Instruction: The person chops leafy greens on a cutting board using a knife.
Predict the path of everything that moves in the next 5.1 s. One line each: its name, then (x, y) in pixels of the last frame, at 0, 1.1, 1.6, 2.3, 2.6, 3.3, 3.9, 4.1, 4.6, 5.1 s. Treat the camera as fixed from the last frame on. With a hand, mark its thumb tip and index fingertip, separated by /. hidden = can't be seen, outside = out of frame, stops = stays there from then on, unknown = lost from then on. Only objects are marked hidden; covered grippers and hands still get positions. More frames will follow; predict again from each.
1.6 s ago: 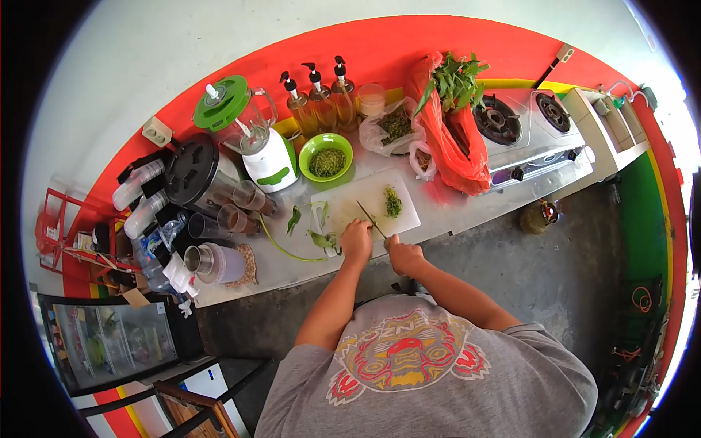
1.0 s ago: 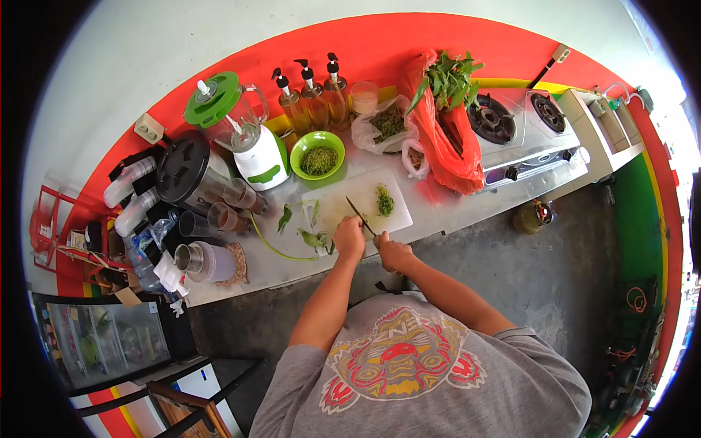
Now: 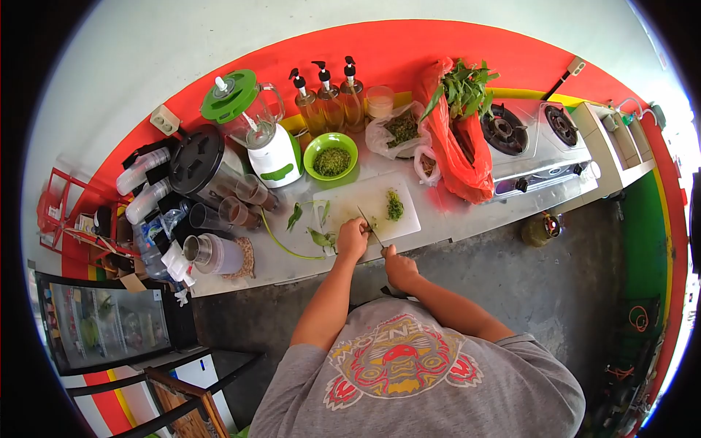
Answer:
kitchen knife: (372, 230) (369, 230) (368, 229) (362, 237) (385, 223) (368, 237) (383, 230) (396, 224) (381, 221) (380, 223)
small leafy green sprig: (367, 228) (367, 234) (364, 236) (330, 242) (323, 243) hidden hidden hidden hidden hidden
small leafy green sprig: (326, 239) (326, 239) (326, 239) (326, 239) (326, 239) (326, 239) (330, 230) (356, 226) (366, 232) (366, 232)
left hand: (367, 233)/(367, 228) (366, 235)/(365, 233) (365, 237)/(365, 235) (335, 240)/(333, 239) (330, 243)/(324, 242) (319, 245)/(316, 242) (339, 234)/(337, 231) (359, 229)/(359, 226) (366, 236)/(370, 230) (367, 235)/(370, 230)
right hand: (392, 272)/(394, 254) (388, 268)/(391, 252) (387, 266)/(390, 251) (388, 266)/(389, 256) (404, 258)/(407, 242) (390, 273)/(394, 255) (403, 268)/(407, 249) (412, 262)/(418, 247) (395, 257)/(403, 236) (397, 261)/(400, 244)

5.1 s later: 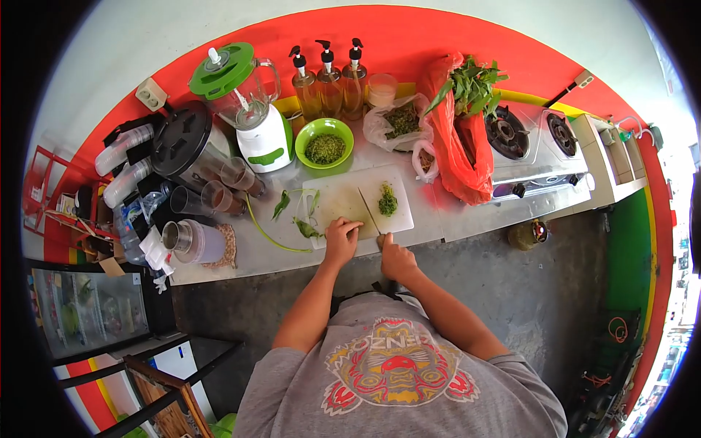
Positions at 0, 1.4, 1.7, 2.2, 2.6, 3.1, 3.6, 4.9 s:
right hand: (387, 258)/(392, 241) (386, 253)/(389, 234) (387, 265)/(391, 246) (387, 263)/(390, 243) (390, 261)/(392, 243) (395, 257)/(400, 241) (378, 267)/(384, 253) (379, 264)/(384, 251)

